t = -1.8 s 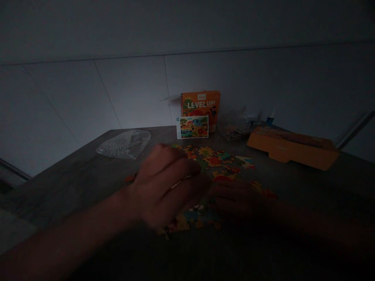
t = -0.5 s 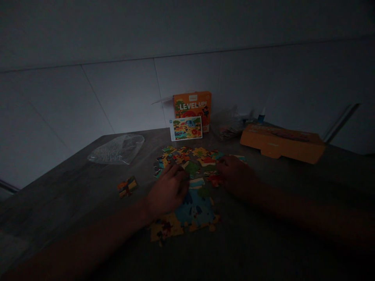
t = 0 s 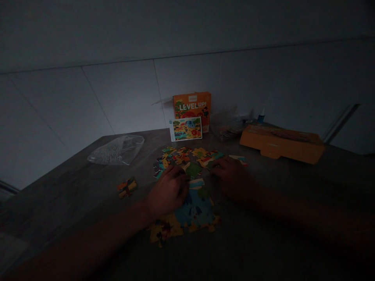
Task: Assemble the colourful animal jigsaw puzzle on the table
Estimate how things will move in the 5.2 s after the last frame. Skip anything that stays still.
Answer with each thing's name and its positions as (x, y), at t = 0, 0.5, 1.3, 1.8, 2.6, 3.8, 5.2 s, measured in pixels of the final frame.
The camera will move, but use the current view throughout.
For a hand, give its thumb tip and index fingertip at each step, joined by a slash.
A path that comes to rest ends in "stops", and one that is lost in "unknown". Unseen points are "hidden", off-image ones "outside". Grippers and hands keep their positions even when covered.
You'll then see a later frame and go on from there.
green treetop puzzle piece: (193, 169) (190, 171) (195, 167) (195, 176) (203, 187) (207, 189) (207, 189)
left hand: (188, 183)/(192, 182) (181, 176)/(181, 176) (189, 181)/(189, 185) (191, 183)/(199, 174) (197, 209)/(206, 181) (196, 207)/(208, 195) (197, 206)/(208, 196)
right hand: (219, 176)/(211, 176) (214, 178)/(210, 179) (207, 184)/(196, 169) (207, 183)/(193, 176) (209, 179)/(204, 177) (211, 180)/(215, 179) (210, 180)/(214, 178)

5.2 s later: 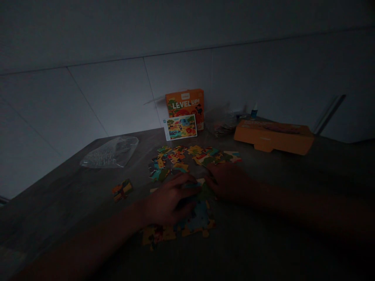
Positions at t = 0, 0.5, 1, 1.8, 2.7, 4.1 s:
assembled elephant puzzle section: (180, 215) (180, 215) (180, 215) (180, 215) (180, 216) (171, 214)
left hand: (193, 203)/(204, 193) (192, 204)/(201, 194) (192, 204)/(201, 194) (193, 206)/(207, 192) (193, 236)/(212, 208) (175, 206)/(184, 187)
right hand: (206, 177)/(210, 175) (207, 176)/(210, 176) (208, 190)/(201, 192) (212, 187)/(208, 191) (216, 182)/(215, 181) (218, 181)/(216, 183)

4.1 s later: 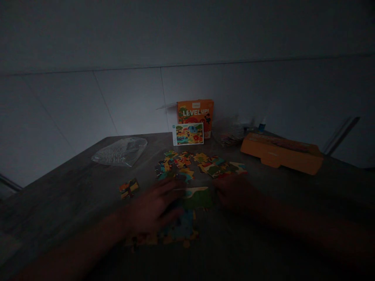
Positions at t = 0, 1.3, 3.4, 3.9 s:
orange and dark patterned puzzle piece: (129, 188) (129, 188) hidden (155, 172)
left hand: (178, 210)/(188, 193) (158, 180)/(159, 183) unknown

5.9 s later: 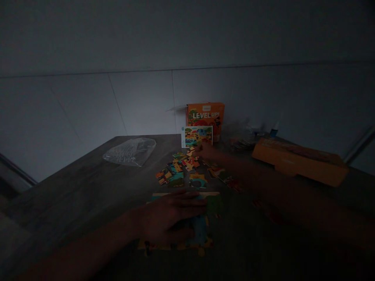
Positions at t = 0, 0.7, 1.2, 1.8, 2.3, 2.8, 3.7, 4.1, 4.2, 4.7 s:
yellow and green puzzle piece: hidden (201, 197) (202, 202) (204, 202) (205, 202) (204, 203) (216, 226) (216, 225) (214, 225) (209, 220)
left hand: (192, 238)/(212, 210) (189, 228)/(210, 208) (185, 237)/(207, 229) (188, 228)/(205, 204) (190, 227)/(204, 211) (190, 228)/(205, 220) (182, 267)/(204, 223) (183, 250)/(203, 212) (181, 249)/(201, 210) (179, 243)/(201, 209)

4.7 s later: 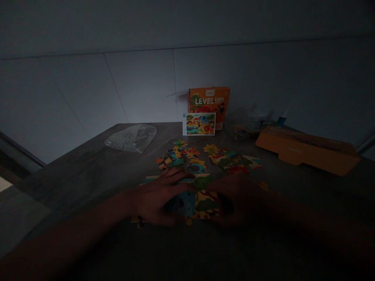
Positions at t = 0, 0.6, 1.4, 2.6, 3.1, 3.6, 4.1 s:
left hand: (178, 222)/(199, 194) (179, 222)/(201, 201) (179, 222)/(199, 201) (179, 223)/(198, 209) stops

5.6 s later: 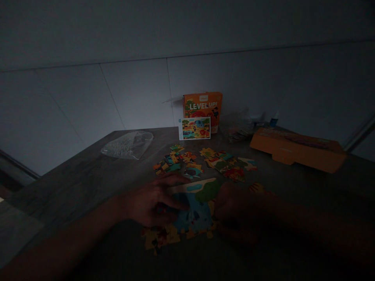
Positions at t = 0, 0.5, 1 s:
left hand: (174, 219)/(190, 214) (174, 213)/(189, 209) (175, 210)/(188, 207)

